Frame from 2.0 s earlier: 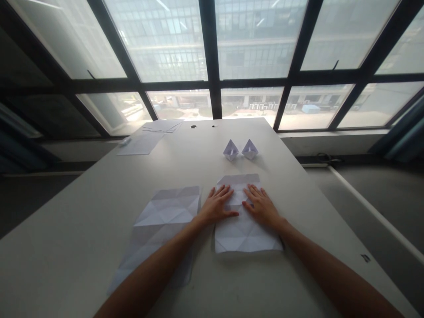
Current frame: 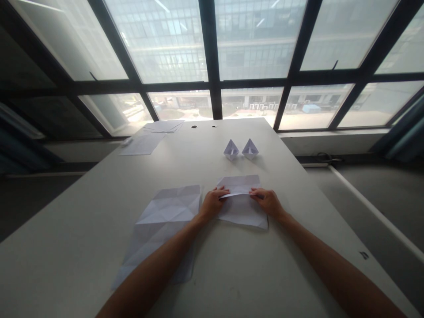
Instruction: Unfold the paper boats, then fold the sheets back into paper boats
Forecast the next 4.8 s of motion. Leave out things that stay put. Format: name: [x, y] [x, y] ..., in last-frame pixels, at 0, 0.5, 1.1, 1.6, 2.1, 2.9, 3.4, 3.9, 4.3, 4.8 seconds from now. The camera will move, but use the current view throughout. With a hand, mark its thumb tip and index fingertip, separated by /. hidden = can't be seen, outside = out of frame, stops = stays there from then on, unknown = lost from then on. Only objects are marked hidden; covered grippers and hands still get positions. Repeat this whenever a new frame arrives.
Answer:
left hand: [227, 197]/[233, 193] [228, 195]/[231, 191] [221, 187]/[222, 192] [220, 185]/[217, 178] [222, 190]/[223, 180] [241, 211]/[242, 192] [240, 210]/[239, 191] [237, 205]/[233, 188] [236, 203]/[231, 188] unknown
right hand: [251, 196]/[248, 195] [253, 194]/[250, 194] [256, 190]/[256, 184] [258, 187]/[258, 180] [258, 189]/[258, 178] [241, 205]/[237, 191] [244, 200]/[246, 186] [249, 196]/[251, 184] stops

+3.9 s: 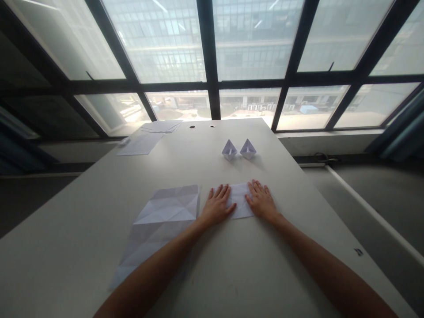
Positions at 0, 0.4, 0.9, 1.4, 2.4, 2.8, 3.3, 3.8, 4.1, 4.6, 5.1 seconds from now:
creased white paper sheet: [240, 201] [240, 200] [240, 200] [241, 200] [243, 200] [243, 200] [239, 199] [229, 203] [232, 205] stops
right hand: [247, 195]/[249, 183] [249, 194]/[250, 183] [249, 194]/[250, 183] [249, 194]/[251, 183] [257, 189]/[257, 179] [263, 181]/[262, 176] [251, 186]/[245, 184] [235, 212]/[230, 197] [238, 207]/[232, 196] [243, 198]/[240, 186] [236, 219]/[233, 193]

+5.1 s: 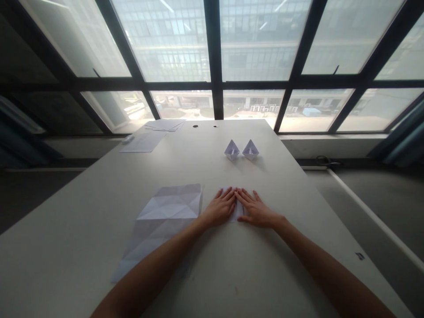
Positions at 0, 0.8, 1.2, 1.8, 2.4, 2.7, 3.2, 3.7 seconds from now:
left hand: [235, 205]/[240, 193] [237, 209]/[242, 194] [242, 216]/[237, 190] [233, 201]/[233, 189] [229, 198]/[231, 188] [227, 195]/[227, 186] stops
right hand: [237, 219]/[234, 192] [242, 221]/[239, 190] [240, 211]/[237, 192] [241, 206]/[237, 192] [241, 206]/[237, 192] unknown

